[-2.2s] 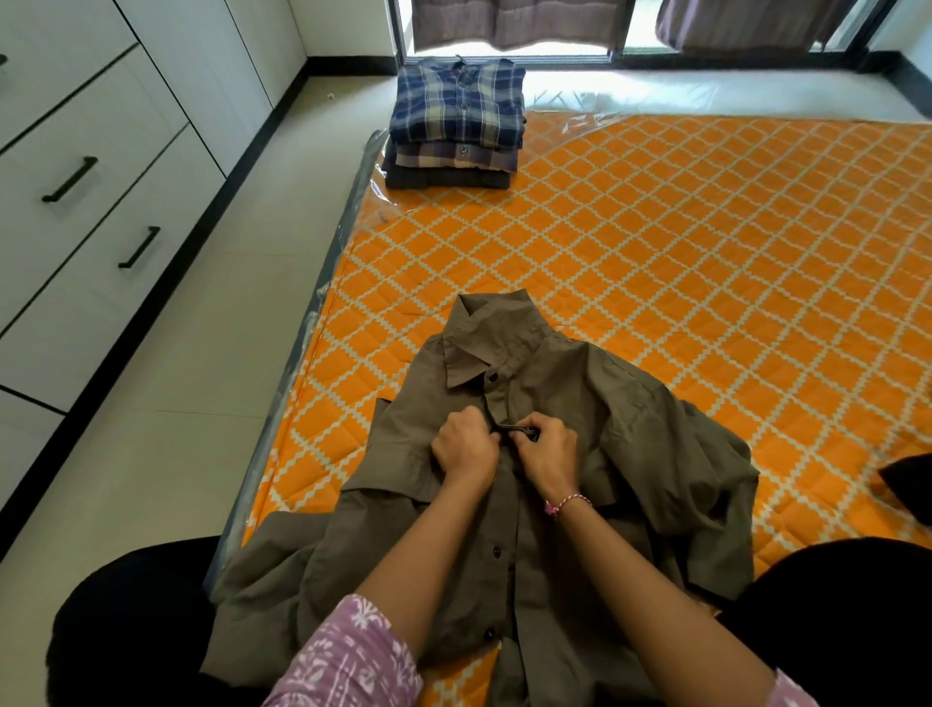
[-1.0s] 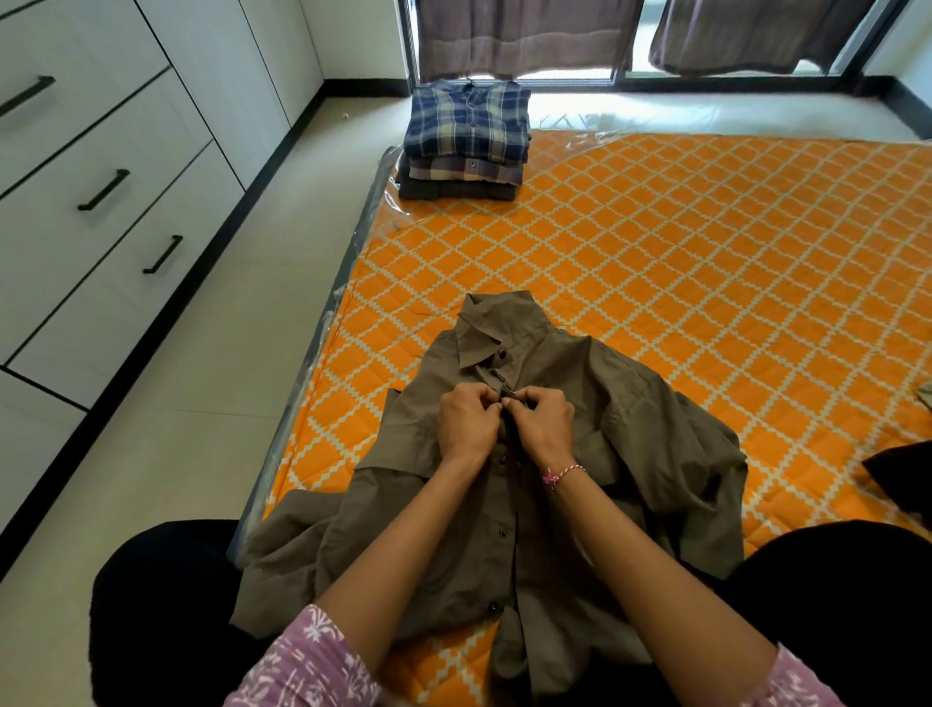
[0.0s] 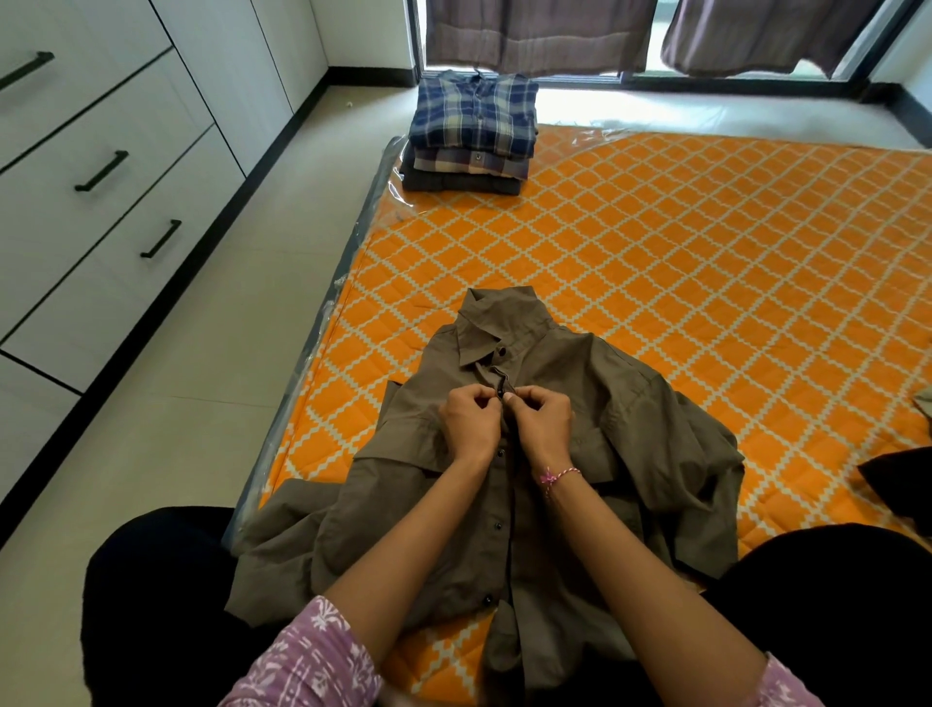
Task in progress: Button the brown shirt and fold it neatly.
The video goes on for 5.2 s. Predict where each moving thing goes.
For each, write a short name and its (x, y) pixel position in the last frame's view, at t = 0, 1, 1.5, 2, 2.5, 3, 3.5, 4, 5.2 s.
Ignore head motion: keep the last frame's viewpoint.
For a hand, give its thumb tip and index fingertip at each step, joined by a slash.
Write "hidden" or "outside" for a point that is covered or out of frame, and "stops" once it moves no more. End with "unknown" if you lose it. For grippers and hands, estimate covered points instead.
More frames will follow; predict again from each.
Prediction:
left hand: (492, 397)/(499, 394) (488, 392)/(496, 382) (487, 432)/(480, 434) (485, 447)/(481, 439) (499, 426)/(502, 436) (498, 424)/(503, 435) (500, 429)/(506, 434) (492, 411)/(505, 433) (503, 447)/(490, 466)
right hand: (506, 396)/(500, 395) (494, 375)/(504, 393) (492, 382)/(499, 390) (505, 448)/(531, 440) (517, 442)/(508, 439) (536, 429)/(530, 427) (512, 432)/(509, 434) (498, 418)/(504, 437) (525, 448)/(531, 451)

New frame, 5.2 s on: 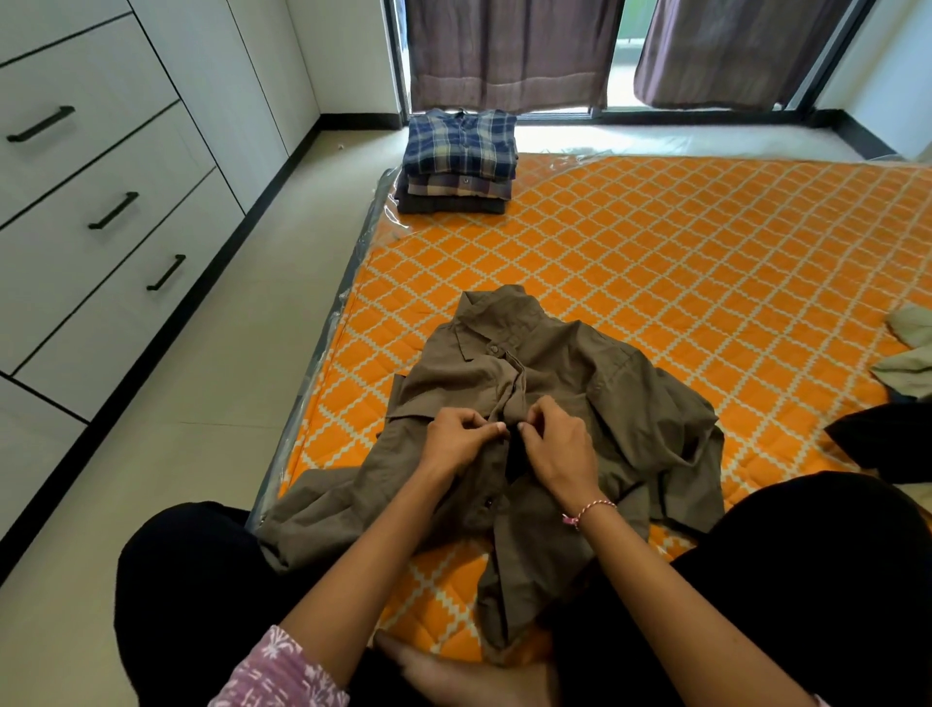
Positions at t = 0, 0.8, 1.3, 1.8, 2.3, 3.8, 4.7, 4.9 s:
brown button-up shirt: (504, 443) (508, 432) (504, 432) (506, 424) (517, 410) (523, 431) (516, 409) (518, 399)
left hand: (503, 423)/(493, 439) (503, 445)/(496, 442) (496, 436)/(498, 438) (494, 352)/(500, 371) (511, 353)/(499, 353) (517, 372)/(518, 386) (507, 368)/(500, 370) (501, 353)/(493, 355)
right hand: (523, 421)/(529, 424) (505, 447)/(497, 443) (502, 438)/(503, 440) (494, 372)/(510, 388) (511, 305)/(524, 313) (528, 385)/(539, 405) (517, 328)/(521, 344) (517, 303)/(523, 319)

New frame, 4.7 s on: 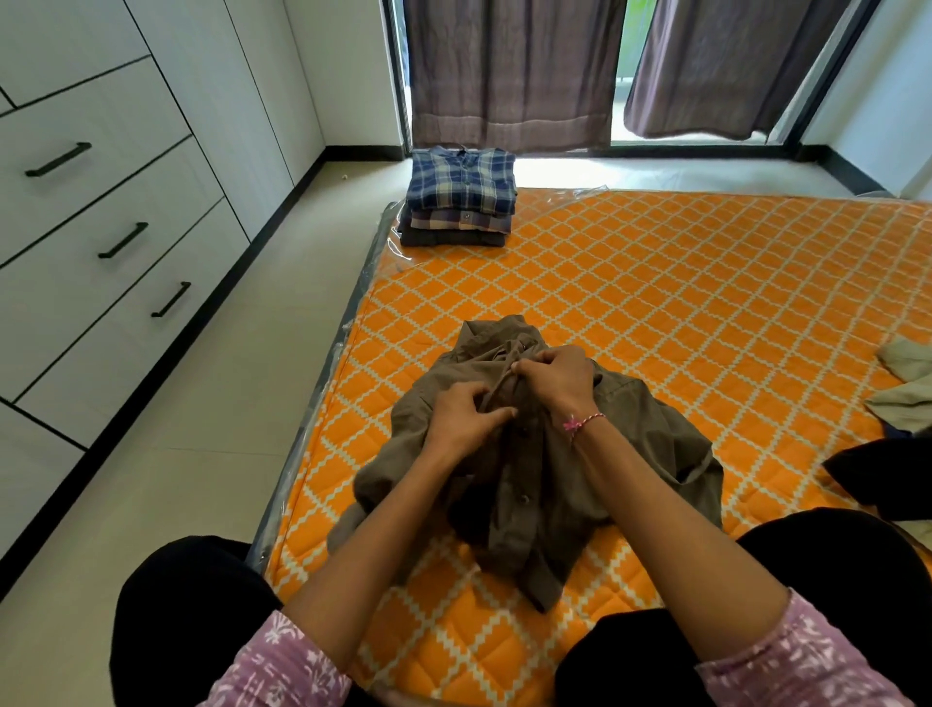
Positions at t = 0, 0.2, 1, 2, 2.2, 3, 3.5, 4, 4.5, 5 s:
left hand: (508, 403)/(501, 405) (502, 389)/(494, 390) (506, 392)/(504, 406) (500, 392)/(497, 409) (500, 382)/(496, 406) (473, 406)/(477, 396) (471, 394)/(475, 347) (454, 442)/(457, 404) (439, 456)/(431, 457) (460, 446)/(462, 430)
right hand: (517, 364)/(522, 381) (517, 339)/(523, 355) (523, 394)/(529, 391) (509, 402)/(508, 401) (500, 395)/(506, 393) (502, 359)/(514, 382) (514, 334)/(519, 355) (533, 330)/(533, 351) (548, 329)/(552, 344) (547, 333)/(561, 351)

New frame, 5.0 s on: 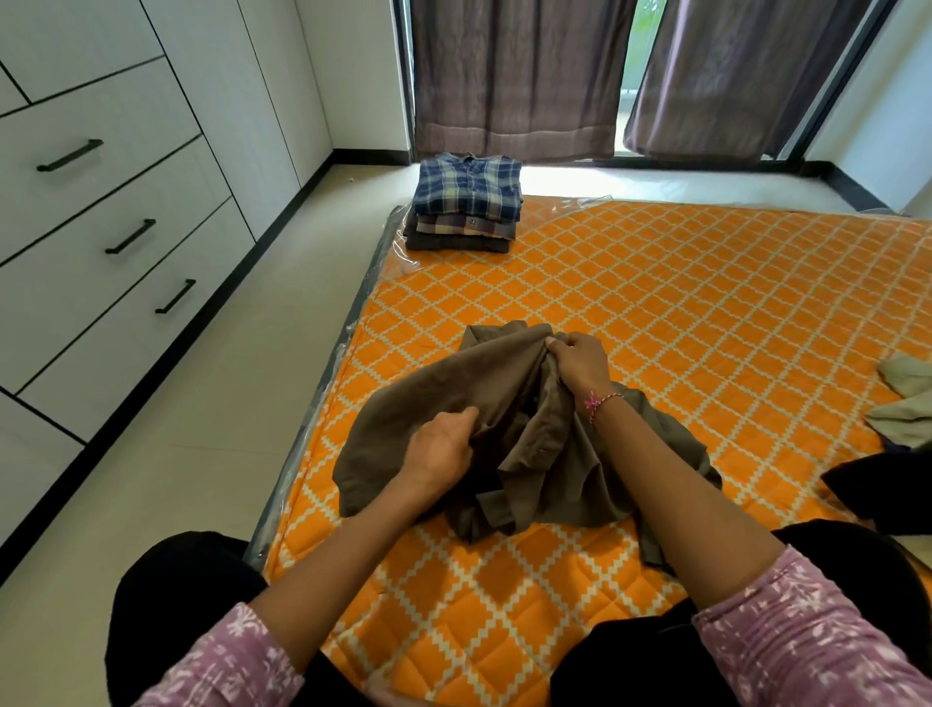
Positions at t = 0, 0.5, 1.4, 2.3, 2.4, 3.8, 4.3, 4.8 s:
brown button-up shirt: (524, 434) (533, 438) (534, 442) (533, 450) (532, 449) (531, 476) (511, 492) (531, 427)
left hand: (460, 449)/(463, 433) (517, 395)/(504, 391) (498, 376)/(487, 376) (527, 391)/(528, 379) (522, 390)/(526, 379) (518, 489)/(510, 487) (452, 403)/(437, 396) (472, 295)/(478, 303)
right hand: (550, 339)/(563, 357) (535, 352)/(549, 372) (568, 370)/(565, 374) (524, 411)/(527, 409) (523, 411)/(524, 406) (554, 392)/(549, 396) (549, 397)/(553, 403) (556, 311)/(551, 313)

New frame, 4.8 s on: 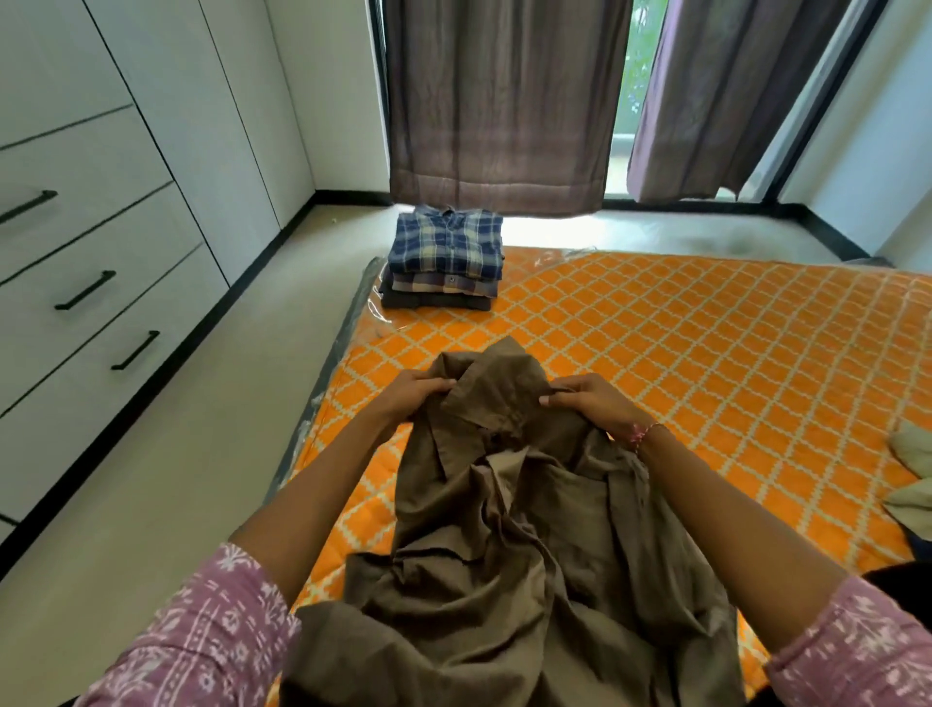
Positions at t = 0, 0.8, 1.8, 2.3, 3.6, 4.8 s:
brown button-up shirt: (517, 539) (541, 484) (589, 451) (551, 428) (634, 452) (572, 418)
left hand: (448, 379)/(454, 389) (395, 310)/(407, 301) (529, 323)/(524, 297) (478, 274)/(472, 272) (554, 353)/(559, 343) (400, 182)/(382, 195)
right hand: (543, 398)/(537, 400) (585, 310)/(569, 308) (669, 263)/(643, 269) (685, 200)/(662, 207) (759, 205)/(740, 197) (815, 194)/(796, 203)

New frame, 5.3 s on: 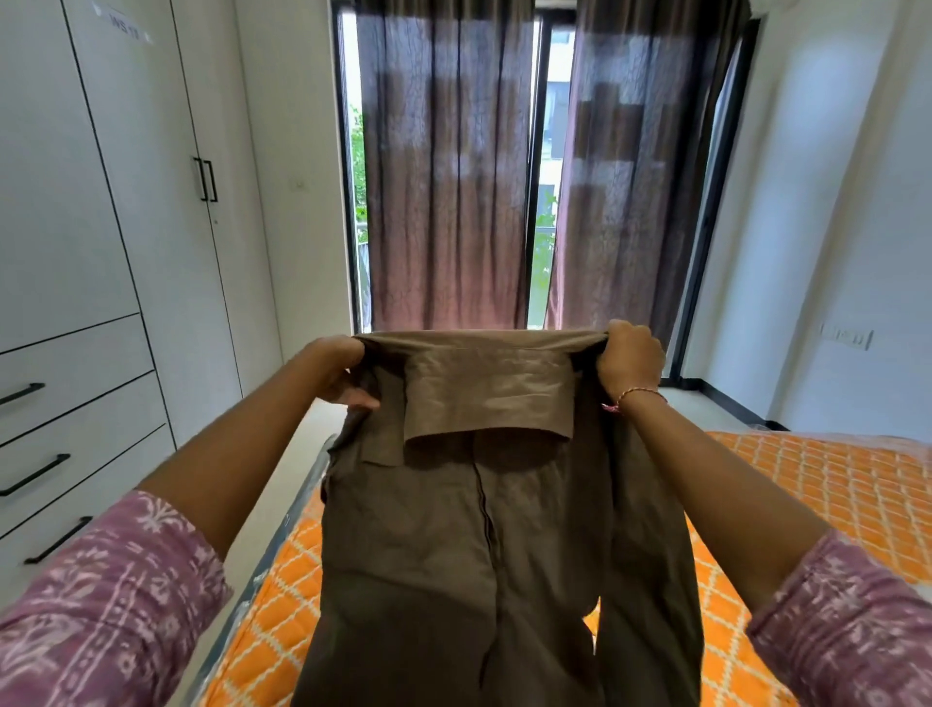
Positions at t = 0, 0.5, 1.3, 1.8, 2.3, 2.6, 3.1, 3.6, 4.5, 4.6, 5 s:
brown button-up shirt: (492, 518) (489, 444) (510, 496) (565, 352) (554, 509) (557, 551) (562, 570) (559, 579) (559, 666) (559, 666) (563, 639)
left hand: (379, 381)/(371, 391) (362, 324)/(372, 318) (438, 423)/(455, 429) (474, 248)/(482, 253) (460, 544)/(429, 511) (450, 613)/(462, 620) (511, 659)/(510, 667) (525, 661)/(502, 631) outside (446, 632)/(436, 620) (442, 554)/(415, 576)
right hand: (614, 337)/(609, 342) (615, 323)/(599, 331) (603, 413)/(588, 405) (659, 256)/(652, 260) (655, 558)/(663, 527) (687, 689)/(750, 698) (617, 685)/(609, 685) (574, 655)/(592, 630) (513, 678)/(541, 649) (484, 634)/(508, 601) (441, 633)/(453, 609)

